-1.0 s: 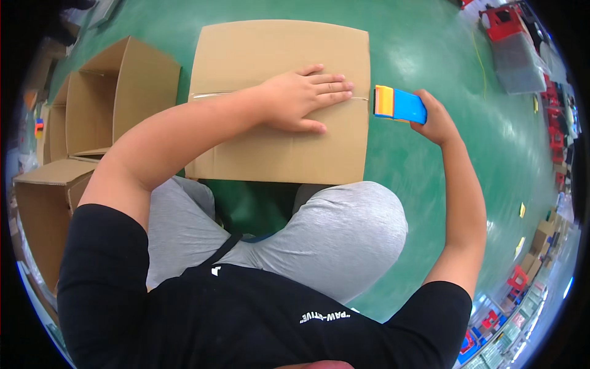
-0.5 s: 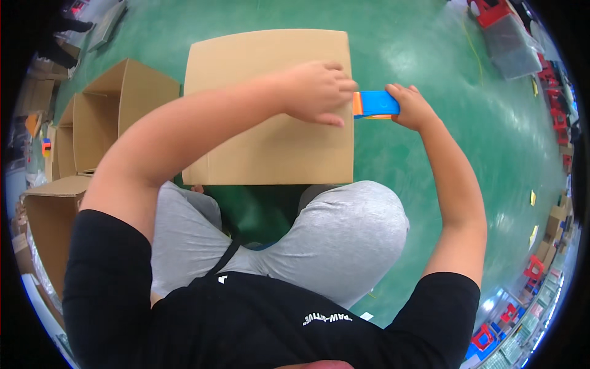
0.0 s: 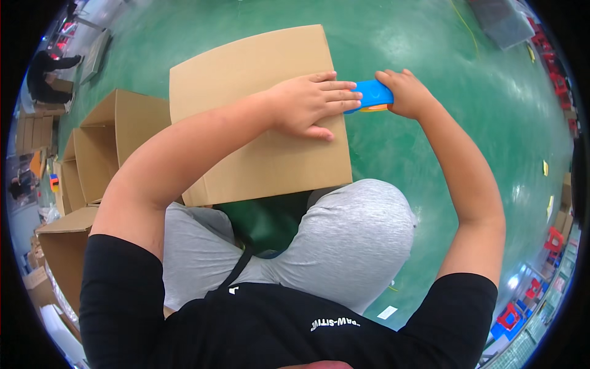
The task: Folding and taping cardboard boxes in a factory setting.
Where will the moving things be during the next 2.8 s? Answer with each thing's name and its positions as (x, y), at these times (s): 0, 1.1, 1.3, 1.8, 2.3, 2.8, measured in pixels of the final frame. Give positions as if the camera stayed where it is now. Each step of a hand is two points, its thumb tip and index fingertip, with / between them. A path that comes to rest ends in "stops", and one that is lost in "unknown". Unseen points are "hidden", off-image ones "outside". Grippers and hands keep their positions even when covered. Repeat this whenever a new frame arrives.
closed brown cardboard box: (261, 115) (247, 100) (244, 104) (236, 116) (209, 98) (215, 125)
blue and orange tape dispenser: (369, 96) (414, 122) (433, 97) (336, 17) (256, 86) (215, 125)
left hand: (333, 136)/(357, 102) (354, 72)/(331, 70) (248, 6)/(243, 24) (283, 91)/(269, 67) (241, 128)/(249, 116) (220, 147)/(226, 112)
right hand: (392, 100)/(382, 83) (425, 141)/(431, 125) (435, 118)/(450, 107) (357, 59)/(400, 3) (263, 127)/(266, 81) (247, 143)/(249, 110)

